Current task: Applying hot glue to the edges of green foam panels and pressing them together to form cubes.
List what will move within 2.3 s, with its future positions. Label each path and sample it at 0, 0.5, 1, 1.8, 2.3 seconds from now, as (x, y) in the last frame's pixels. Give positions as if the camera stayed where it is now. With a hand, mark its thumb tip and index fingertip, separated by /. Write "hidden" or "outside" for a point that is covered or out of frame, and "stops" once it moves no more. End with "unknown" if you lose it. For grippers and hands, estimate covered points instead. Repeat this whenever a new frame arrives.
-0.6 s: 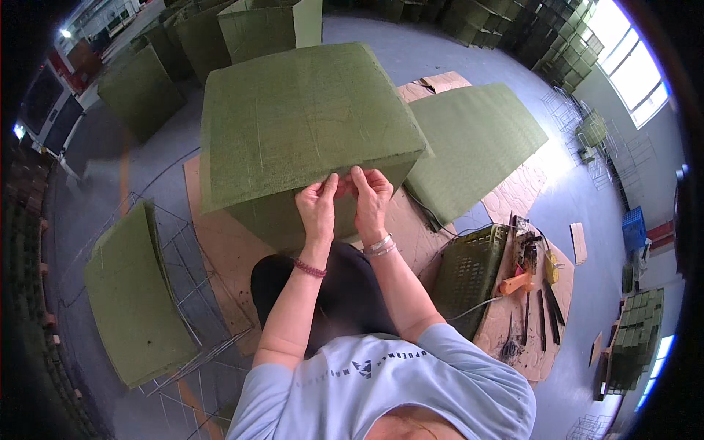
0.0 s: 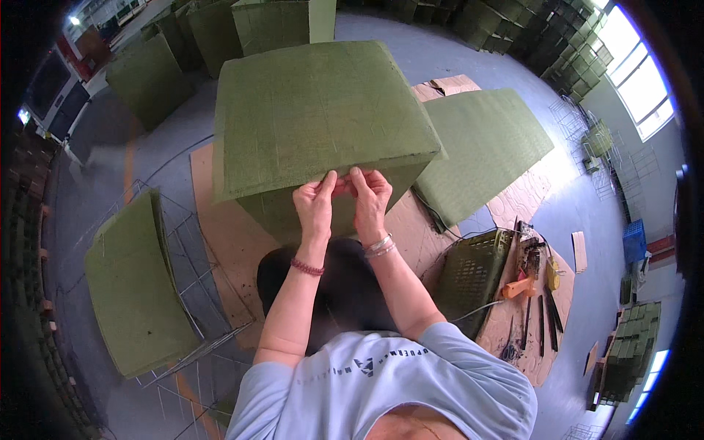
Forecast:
left hand: (334, 174)/(340, 177) (319, 178)/(326, 182) (302, 180)/(311, 186) (272, 190)/(280, 195) (260, 192)/(266, 197)
right hand: (355, 170)/(351, 176) (338, 175)/(334, 181) (321, 177)/(318, 183) (297, 187)/(294, 194) (282, 190)/(279, 198)

